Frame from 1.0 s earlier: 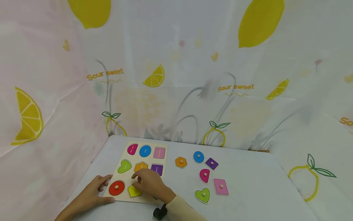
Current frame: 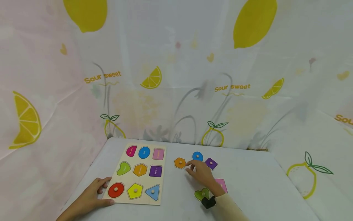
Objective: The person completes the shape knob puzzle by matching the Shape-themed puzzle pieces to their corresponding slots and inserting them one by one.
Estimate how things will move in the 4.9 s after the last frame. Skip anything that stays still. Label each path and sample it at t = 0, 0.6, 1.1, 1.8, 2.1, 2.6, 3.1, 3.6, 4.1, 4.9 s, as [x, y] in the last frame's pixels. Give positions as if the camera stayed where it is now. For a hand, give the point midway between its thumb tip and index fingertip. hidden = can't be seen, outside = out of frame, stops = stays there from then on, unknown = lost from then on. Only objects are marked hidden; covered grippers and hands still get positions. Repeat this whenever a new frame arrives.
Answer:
purple square puzzle piece: [211, 163] [211, 163] [210, 163] [210, 163] [210, 163] [210, 164] [209, 165] [206, 165] [201, 167] [191, 169]
right hand: [183, 168] [204, 165] [210, 165] [209, 165] [209, 165] [209, 165] [207, 166] [204, 167] [199, 169] [188, 170]

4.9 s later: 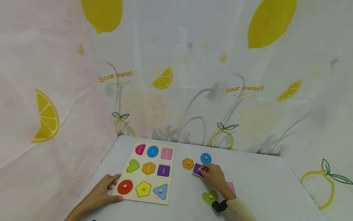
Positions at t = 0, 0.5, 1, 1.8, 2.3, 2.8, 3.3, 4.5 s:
purple square puzzle piece: [199, 170] [193, 170] [189, 169] [180, 170] [174, 169] [167, 170] [164, 170] [163, 170]
right hand: [196, 171] [191, 171] [186, 171] [178, 171] [171, 170] [165, 171] [163, 171] [160, 171]

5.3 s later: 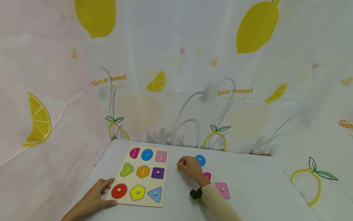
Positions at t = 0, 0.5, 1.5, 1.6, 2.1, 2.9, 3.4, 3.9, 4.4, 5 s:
orange hexagon puzzle piece: [181, 165] [181, 166] [182, 164] [182, 164] [183, 166] [178, 166] [173, 167] [167, 167] [162, 168] [157, 170]
right hand: [174, 165] [179, 166] [180, 165] [180, 165] [181, 168] [175, 167] [171, 168] [165, 169] [159, 169] [154, 171]

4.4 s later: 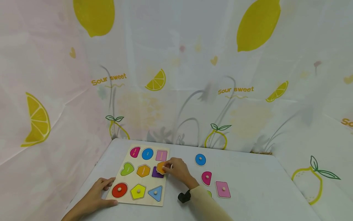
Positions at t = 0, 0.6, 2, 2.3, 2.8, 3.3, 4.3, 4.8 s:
orange hexagon puzzle piece: [162, 168] [157, 169] [143, 170] stops
green heart puzzle piece: [209, 193] [209, 193] [209, 193] [209, 193] [209, 193] [209, 193] [209, 193] [203, 197]
right hand: [160, 169] [154, 170] [141, 171] [140, 171] [139, 172] [153, 171] [197, 193] [203, 199]

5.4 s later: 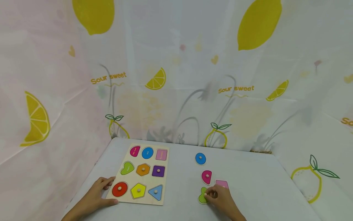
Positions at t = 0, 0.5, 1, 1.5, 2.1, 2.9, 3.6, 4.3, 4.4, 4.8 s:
green heart puzzle piece: [204, 196] [204, 196] [198, 192] [190, 188] [183, 183] [169, 178] [157, 176] [147, 173] [145, 172] [138, 173]
right hand: [202, 197] [202, 196] [197, 192] [188, 188] [180, 183] [166, 178] [155, 176] [144, 174] [142, 174] [136, 174]

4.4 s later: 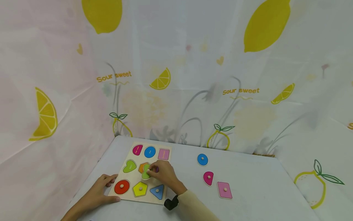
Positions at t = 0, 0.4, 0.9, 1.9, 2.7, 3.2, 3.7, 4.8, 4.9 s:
green heart puzzle piece: [147, 171] [141, 171] [135, 171] [130, 169] [129, 167] stops
right hand: [144, 172] [138, 172] [132, 170] [127, 170] [126, 166] [126, 167] [135, 165] [194, 172] [201, 173]

